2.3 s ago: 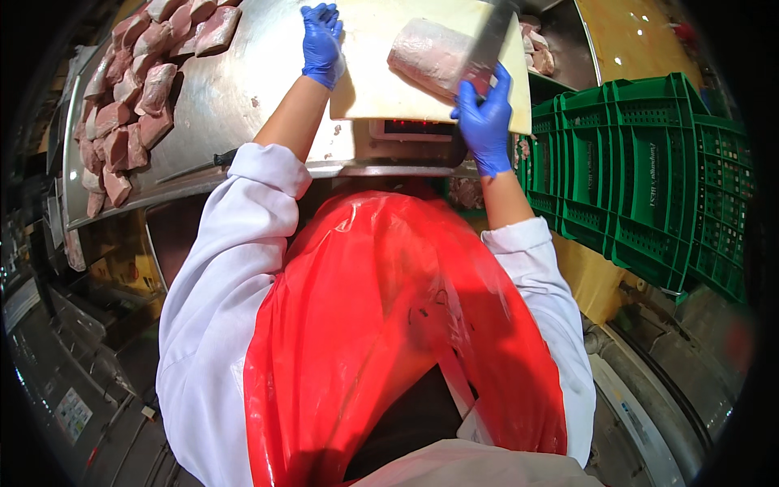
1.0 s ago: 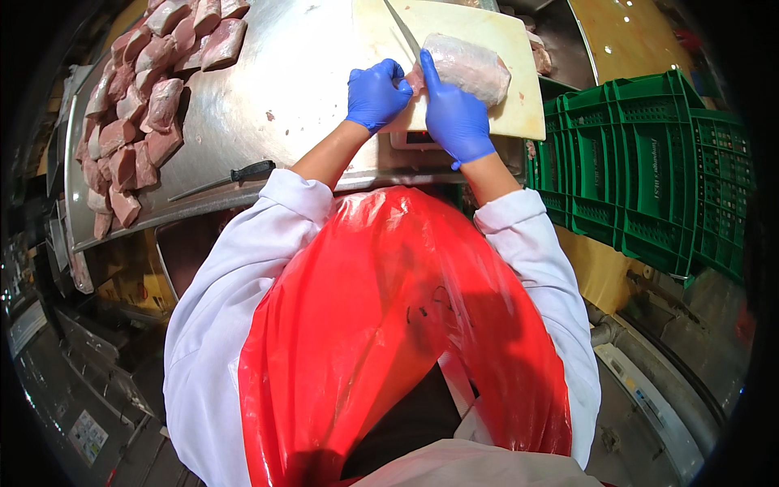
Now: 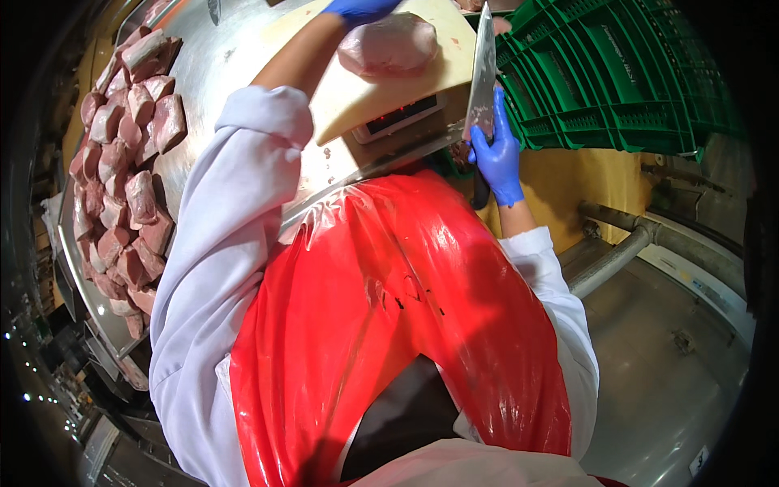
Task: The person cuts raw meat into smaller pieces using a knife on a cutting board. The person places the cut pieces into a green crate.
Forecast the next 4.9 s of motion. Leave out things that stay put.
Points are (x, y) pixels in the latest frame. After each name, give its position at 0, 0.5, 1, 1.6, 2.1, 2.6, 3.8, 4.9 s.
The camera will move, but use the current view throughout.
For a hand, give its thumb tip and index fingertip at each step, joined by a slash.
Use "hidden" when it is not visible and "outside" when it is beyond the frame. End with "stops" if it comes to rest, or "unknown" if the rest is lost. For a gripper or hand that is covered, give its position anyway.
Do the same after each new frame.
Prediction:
large knife with black handle: (481, 97) (435, 28) (345, 35) (425, 145) (370, 77) (417, 100) (377, 54) (403, 48)
fatty meat trimming: hidden hidden hidden hidden hidden (378, 63) (262, 84) hidden
left hand: outside (322, 49)/(313, 34) (283, 62)/(277, 51) (323, 50)/(321, 49) (328, 61)/(325, 56) (368, 66)/(356, 53) (246, 74)/(252, 75) (360, 78)/(345, 84)
right hand: (474, 128)/(496, 89) (428, 35)/outside (363, 56)/(355, 22) (442, 185)/(438, 136) (392, 116)/(379, 69) (424, 140)/(427, 88) (412, 88)/(393, 54) (420, 78)/(414, 38)

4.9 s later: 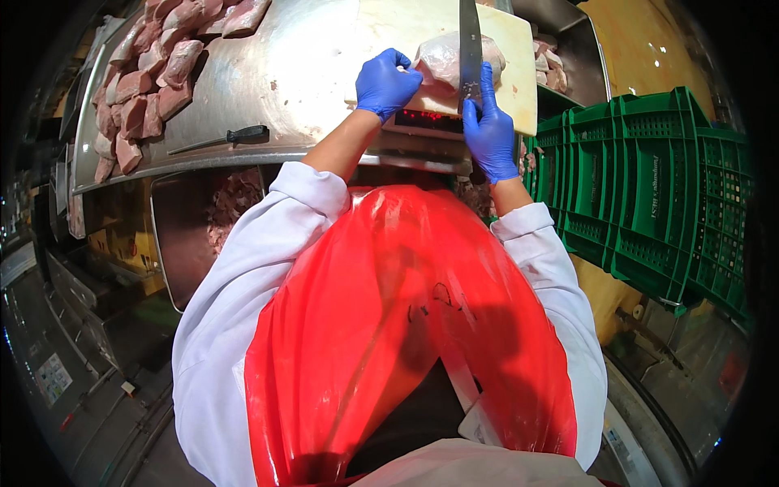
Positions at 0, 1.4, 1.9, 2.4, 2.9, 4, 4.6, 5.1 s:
large knife with black handle: (470, 67) (537, 164) (568, 164) (557, 209) (548, 114) (496, 70) (463, 73) (487, 61)
large chunk of raw pork: (456, 62) (456, 62) (456, 62) (459, 58) (439, 55) (449, 58) (441, 54) (458, 56)
fatty meat trimming: hidden (184, 136) (523, 107) (525, 124) (525, 124) hidden hidden hidden
left hand: (419, 72)/(404, 70) (179, 112)/(181, 124) (537, 126)/(522, 109) (486, 62)/(474, 28) (381, 50)/(378, 23) (412, 28)/(421, 38) (451, 28)/(449, 24) (387, 41)/(387, 51)
right hand: (467, 100)/(484, 64) (533, 198)/(552, 162) (552, 190)/(587, 169) (538, 227)/(571, 211) (540, 131)/(567, 113) (492, 63)/(507, 47) (451, 77)/(465, 73) (479, 84)/(511, 48)

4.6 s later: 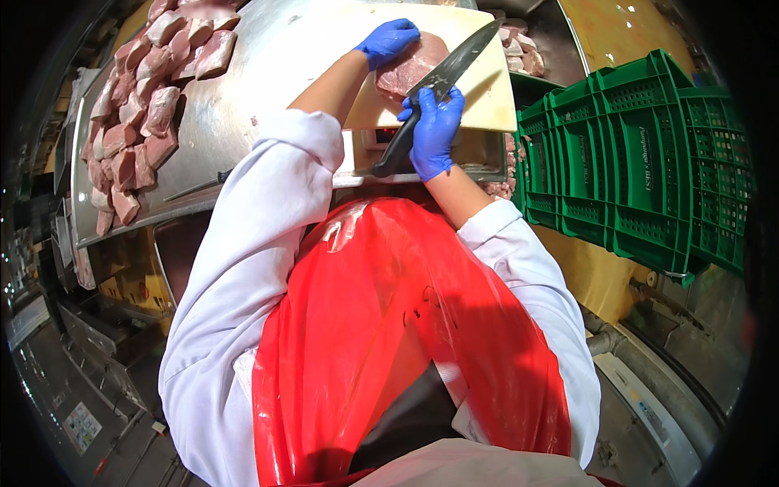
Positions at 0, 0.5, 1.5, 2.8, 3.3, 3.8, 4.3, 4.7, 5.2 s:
large knife with black handle: (436, 83) (457, 66) (438, 93) (402, 123) (416, 64) (408, 167) (406, 74) (442, 136) (476, 161)
large chunk of raw pork: (411, 66) (434, 71) stops
thin strip of meat: hidden hidden hidden (398, 96) (408, 91) (399, 92) (404, 89) (403, 89) (386, 84)
left hand: (418, 35)/(416, 32) (356, 61)/(358, 71) (395, 82)/(387, 85) (384, 68)/(384, 65) (407, 80)/(406, 81) (398, 76)/(396, 75) (407, 75)/(405, 76) (398, 74)/(397, 72) (379, 81)/(371, 74)
right hand: (424, 89)/(438, 81) (453, 92)/(479, 49) (445, 139)/(455, 95) (403, 168)/(414, 113) (418, 95)/(429, 54) (412, 221)/(421, 160) (419, 116)/(421, 73) (469, 204)/(449, 144) (498, 214)/(485, 162)

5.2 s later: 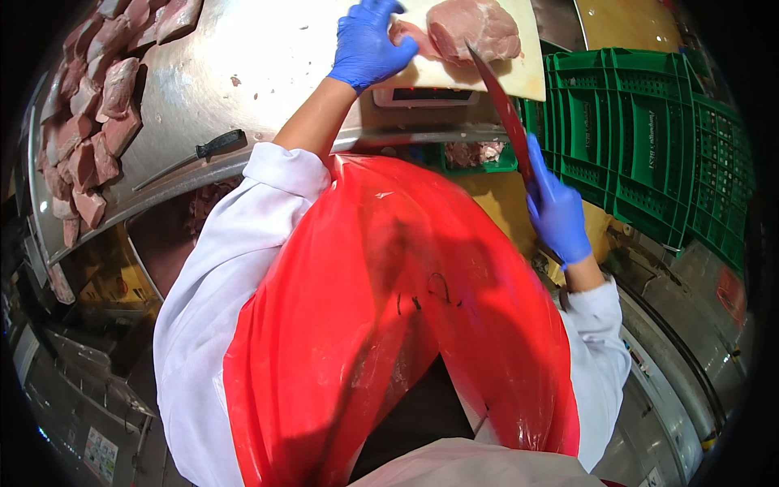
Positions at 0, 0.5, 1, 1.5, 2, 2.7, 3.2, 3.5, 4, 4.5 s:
large knife with black handle: (515, 131) (473, 94) (571, 160) (564, 176) (548, 127) (530, 44) (474, 101) (521, 134) (460, 74) (469, 94)
large chunk of raw pork: (473, 30) (473, 30) (473, 30) (490, 41) stops
thin strip of meat: (413, 38) (424, 50) hidden hidden hidden hidden hidden hidden hidden hidden
left hand: (400, 33)/(388, 24) (397, 50)/(393, 40) (514, 17)/(507, 1) (482, 35)/outside (396, 7)/outside (395, 18)/(396, 16) (379, 5)/(380, 0) (467, 67)/(461, 55) (438, 57)/(433, 56) (448, 44)/(444, 45)
right hand: (531, 185)/(529, 136) (502, 145)/(483, 100) (558, 197)/(585, 169) (548, 207)/(573, 183) (536, 161)/(564, 135) (522, 42)/(543, 22) (483, 141)/(494, 106) (511, 174)/(532, 141) (457, 119)/(476, 78) (453, 129)/(493, 97)

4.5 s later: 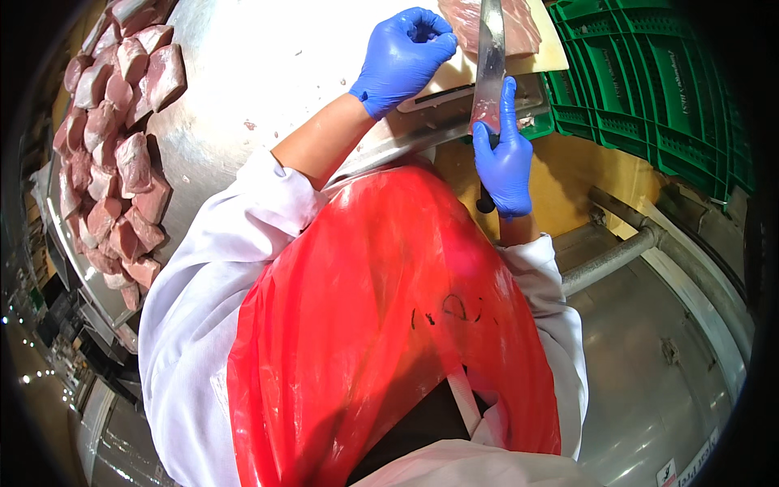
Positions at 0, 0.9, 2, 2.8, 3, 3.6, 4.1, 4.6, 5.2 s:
large knife with black handle: (488, 85) (518, 72) outside (584, 101) (559, 125) (563, 117) (489, 57) (542, 90) (487, 153)
large chunk of raw pork: (493, 24) (483, 16) (500, 6) (500, 6) (500, 6) (475, 16) (488, 19) stops
left hand: (450, 38)/(445, 39) (460, 5)/outside (436, 8)/(426, 12) outside outside outside outside (453, 52)/(451, 42) (433, 43)/(427, 39)
right hand: (483, 126)/(514, 82) (491, 113)/(536, 79) (477, 24)/outside (582, 140)/(598, 97) (558, 155)/(574, 116) (556, 147)/(575, 111) (502, 99)/(508, 56) (537, 133)/(558, 94) (501, 189)/(507, 144)

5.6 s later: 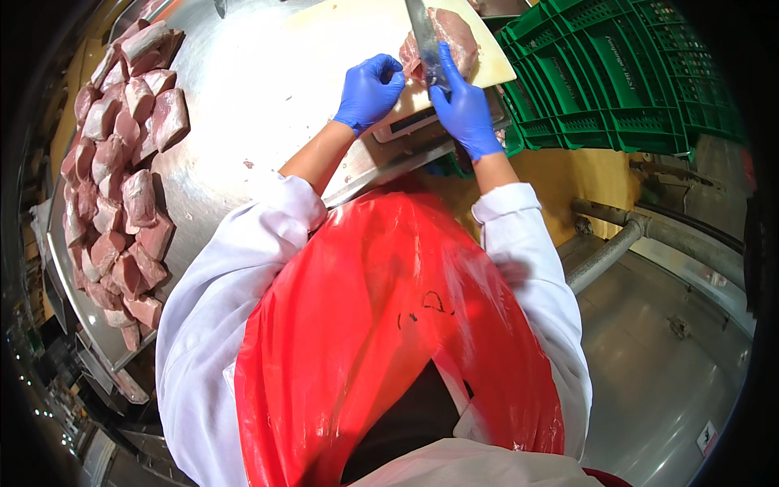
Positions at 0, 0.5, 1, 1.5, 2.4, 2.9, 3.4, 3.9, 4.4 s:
large knife with black handle: (430, 58) (459, 141) (429, 100) (504, 139) (397, 59) (508, 123) (539, 167) (539, 145) (529, 130)
large chunk of raw pork: (442, 46) (442, 46) (442, 46) (442, 46) (442, 46) (442, 46) (442, 48) outside hidden
small flap of meat: hidden (396, 62) (394, 70) (394, 70) (372, 77) (316, 30) hidden hidden hidden
left hand: (402, 75)/(398, 72) (375, 67)/(371, 67) (376, 69)/(373, 69) (387, 34)/(380, 29) (367, 83)/(367, 75) (318, 27)/(317, 26) (439, 57)/(411, 25) (449, 17)/outside (256, 96)/(242, 92)
right hand: (441, 94)/(449, 52) (460, 180)/(473, 135) (447, 152)/(444, 105) (509, 183)/(522, 137) (422, 103)/(411, 62) (528, 160)/(524, 118) (540, 192)/(549, 162) (539, 169)/(549, 142) (529, 157)/(541, 127)

